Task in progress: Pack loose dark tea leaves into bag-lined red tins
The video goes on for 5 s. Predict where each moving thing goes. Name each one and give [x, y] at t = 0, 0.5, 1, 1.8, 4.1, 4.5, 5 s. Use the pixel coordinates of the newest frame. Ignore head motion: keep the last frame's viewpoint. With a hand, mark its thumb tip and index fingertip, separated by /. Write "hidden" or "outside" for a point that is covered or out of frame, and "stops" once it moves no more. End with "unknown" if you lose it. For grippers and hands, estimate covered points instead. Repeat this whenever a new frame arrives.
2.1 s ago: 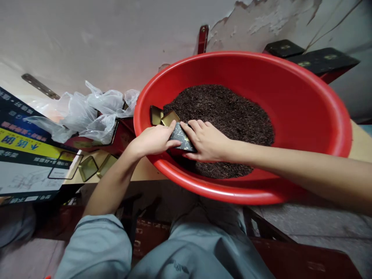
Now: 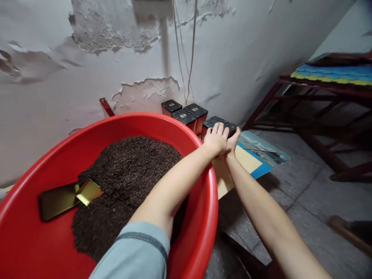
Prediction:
red tin with black lid: [221, 128] [213, 121] [210, 124] [206, 125] [165, 141] stops
red tin with black lid: [196, 115] [196, 115] [196, 115] [190, 109] [162, 118] stops
left hand: [233, 148]/[227, 128] [218, 136]/[219, 122] [185, 110]/[178, 106] [185, 112]/[181, 101] [94, 161]/[100, 158] [81, 160]/[85, 157] [81, 162]/[87, 157]

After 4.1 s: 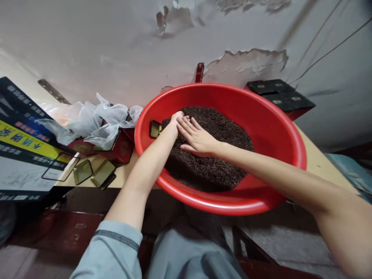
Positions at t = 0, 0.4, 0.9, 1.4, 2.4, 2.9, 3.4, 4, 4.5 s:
bag-lined red tin: [118, 143] [118, 143] [118, 143] [118, 143] [118, 143] [118, 143] [118, 143] [95, 152] [218, 118]
left hand: [185, 110]/[189, 110] [180, 105]/[184, 104] [179, 106]/[181, 105] [176, 110]/[178, 110] [174, 83]/[194, 84] [169, 80]/[188, 81] [180, 114]/[180, 110] [112, 145]/[64, 129] [218, 126]/[212, 70]
right hand: [177, 152]/[173, 127] [177, 152]/[166, 133] [177, 163]/[158, 144] [185, 147]/[175, 125] [196, 158]/[193, 161] unknown

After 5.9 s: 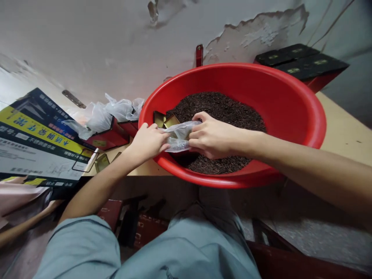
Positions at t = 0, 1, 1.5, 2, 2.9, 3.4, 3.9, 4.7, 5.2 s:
bag-lined red tin: [180, 143] [182, 137] [182, 138] [183, 138] [186, 130] [183, 135] [184, 132] [195, 142] [192, 142]
left hand: [168, 143]/[165, 140] [169, 131]/[167, 129] [169, 149]/[175, 129] [172, 152]/[178, 127] [176, 138]/[178, 127] unknown
right hand: [190, 146]/[196, 148] [189, 130]/[194, 128] [186, 139]/[180, 126] [192, 147]/[180, 124] [192, 141]/[189, 114] [196, 154]/[186, 124] [192, 119]/[189, 115] [204, 122]/[198, 117] [217, 96]/[223, 87]

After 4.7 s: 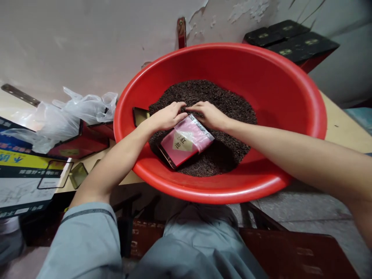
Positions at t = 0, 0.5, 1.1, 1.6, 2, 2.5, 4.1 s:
bag-lined red tin: [185, 142] [182, 143] [179, 136] stops
left hand: [186, 113]/[187, 106] [200, 135]/[195, 125] [181, 164]/[197, 140] [177, 149]/[197, 139] [174, 146]/[195, 137] [174, 146]/[196, 137] [177, 148]/[196, 135]
right hand: [193, 117]/[186, 112] [206, 87]/[212, 74] [175, 80]/[181, 77] [177, 94]/[181, 95] [175, 106]/[176, 109] unknown

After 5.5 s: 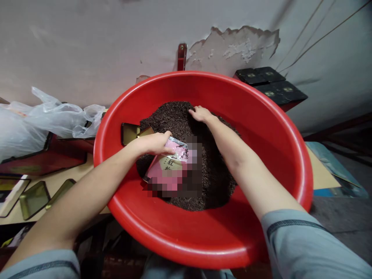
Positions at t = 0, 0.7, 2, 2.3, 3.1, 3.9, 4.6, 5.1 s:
bag-lined red tin: [169, 166] [170, 166] [169, 179] [168, 170] [170, 166] [169, 178] [169, 173] [169, 172]
left hand: [174, 153]/[169, 141] [175, 154]/[171, 139] [153, 189]/[152, 179] [156, 188]/[162, 137] [156, 188]/[161, 141] [163, 198]/[164, 149] [158, 188]/[163, 144] [171, 189]/[177, 153]
right hand: [188, 109]/[192, 108] [180, 128]/[181, 131] [167, 180]/[158, 158] [177, 185]/[160, 160] [179, 185]/[171, 147] [182, 189]/[169, 150] [180, 190]/[171, 142] [187, 169]/[178, 158]

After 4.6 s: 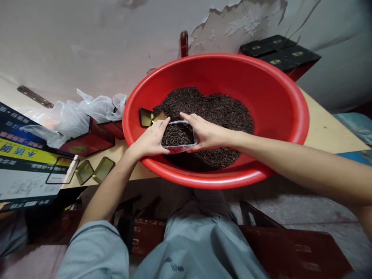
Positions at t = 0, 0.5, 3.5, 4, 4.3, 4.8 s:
bag-lined red tin: [178, 139] [179, 140] [182, 115] [179, 117] [173, 119] [180, 138]
left hand: [171, 153]/[172, 117] [181, 147]/[183, 120] [173, 110]/[186, 46] [167, 115]/[181, 48] [163, 130]/[176, 75] [179, 150]/[178, 112]
right hand: [188, 152]/[178, 113] [195, 141]/[187, 133] unknown

